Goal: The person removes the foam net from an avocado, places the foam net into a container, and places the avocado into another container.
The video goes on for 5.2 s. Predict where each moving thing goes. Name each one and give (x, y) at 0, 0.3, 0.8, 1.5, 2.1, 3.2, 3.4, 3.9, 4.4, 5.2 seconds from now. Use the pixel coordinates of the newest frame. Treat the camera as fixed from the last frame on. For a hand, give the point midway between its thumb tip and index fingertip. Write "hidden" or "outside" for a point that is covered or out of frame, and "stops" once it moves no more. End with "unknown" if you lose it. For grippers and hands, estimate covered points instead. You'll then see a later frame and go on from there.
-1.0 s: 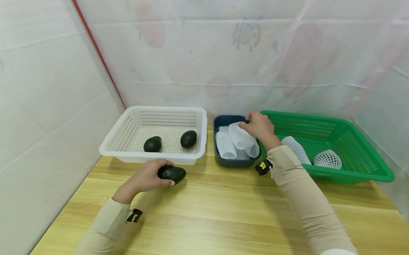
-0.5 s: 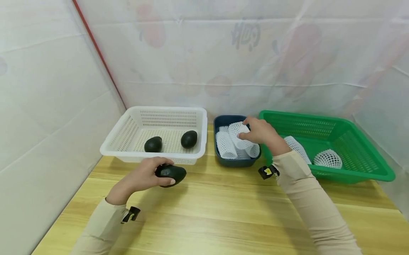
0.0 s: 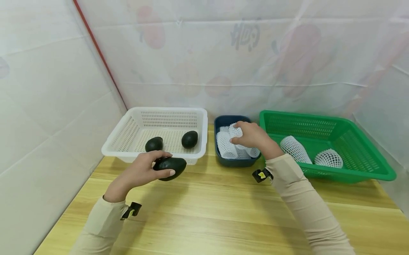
dark green avocado: (171, 167) (171, 161) (172, 154) (172, 143) (167, 140) (162, 137) stops
left hand: (174, 166) (174, 160) (175, 153) (175, 142) (171, 141) (193, 150) (198, 152) (209, 156) (216, 158) (230, 162)
right hand: (236, 134) (229, 138) (220, 141) (208, 144) (204, 146) (223, 146) (230, 146) (242, 144) (253, 141) (272, 142)

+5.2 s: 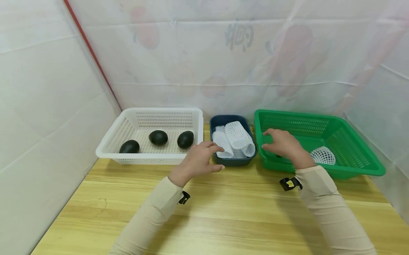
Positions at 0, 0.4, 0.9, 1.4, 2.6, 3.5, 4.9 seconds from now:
white foam net sleeve: (287, 146) (287, 146) (283, 145) (283, 146) (285, 146) (290, 140) (277, 135)
dark green avocado: hidden hidden (283, 146) (284, 147) (285, 146) (289, 138) (278, 134)
left hand: (226, 161) (231, 164) (240, 171) (248, 177) (258, 190) (258, 181) (233, 173)
right hand: (267, 141) (274, 142) (281, 142) (286, 141) (293, 147) (295, 137) (285, 135)

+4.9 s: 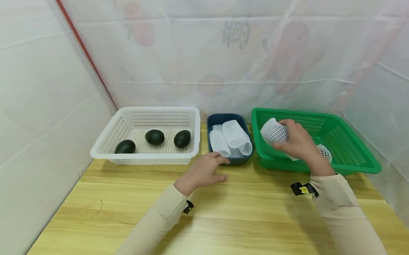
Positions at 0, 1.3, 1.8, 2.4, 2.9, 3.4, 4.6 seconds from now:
white foam net sleeve: (275, 134) (248, 151) (241, 156) (233, 163) (228, 169) (223, 175) (225, 176)
dark green avocado: (275, 133) (248, 151) (241, 156) (233, 163) (228, 169) (223, 175) (224, 176)
left hand: (231, 172) (211, 177) (208, 177) (204, 179) (199, 178) (194, 178) (204, 177)
right hand: (282, 133) (254, 152) (247, 157) (238, 166) (232, 172) (227, 178) (234, 175)

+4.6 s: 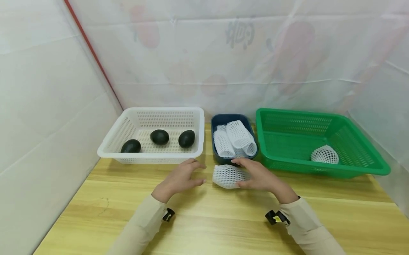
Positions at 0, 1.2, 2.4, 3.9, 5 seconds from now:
dark green avocado: (228, 176) (228, 177) (227, 177) (217, 174) (218, 176)
left hand: (207, 176) (217, 176) (219, 181) (219, 177) (222, 178)
right hand: (238, 175) (250, 180) (250, 178) (255, 175) (233, 177)

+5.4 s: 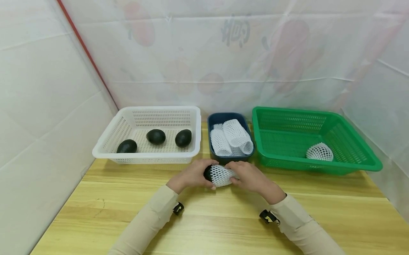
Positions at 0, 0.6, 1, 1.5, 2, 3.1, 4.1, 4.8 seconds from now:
white foam net sleeve: (222, 176) (233, 176) (236, 174) (236, 163) (237, 155) (223, 131) (219, 128) (219, 128)
dark green avocado: (216, 174) (207, 173) (205, 173) (204, 175) (198, 173) (187, 171) (184, 166) (179, 160)
left hand: (220, 177) (211, 178) (209, 178) (208, 179) (202, 177) (190, 173) (188, 168) (183, 162)
right hand: (231, 176) (242, 175) (246, 176) (245, 162) (243, 150) (234, 121) (233, 129) (223, 140)

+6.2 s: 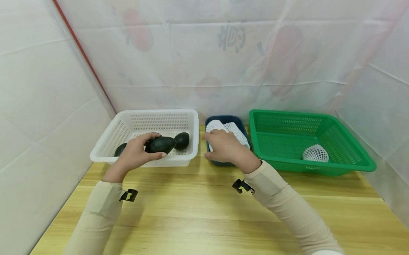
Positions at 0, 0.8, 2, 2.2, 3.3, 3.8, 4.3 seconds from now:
dark green avocado: (160, 145) (154, 146) (142, 146) stops
left hand: (164, 147) (160, 142) (188, 151) (193, 152) (216, 164) (223, 167) (229, 169)
right hand: (205, 148) (195, 150) (215, 149) (222, 148) (252, 146) (263, 146) (275, 147)

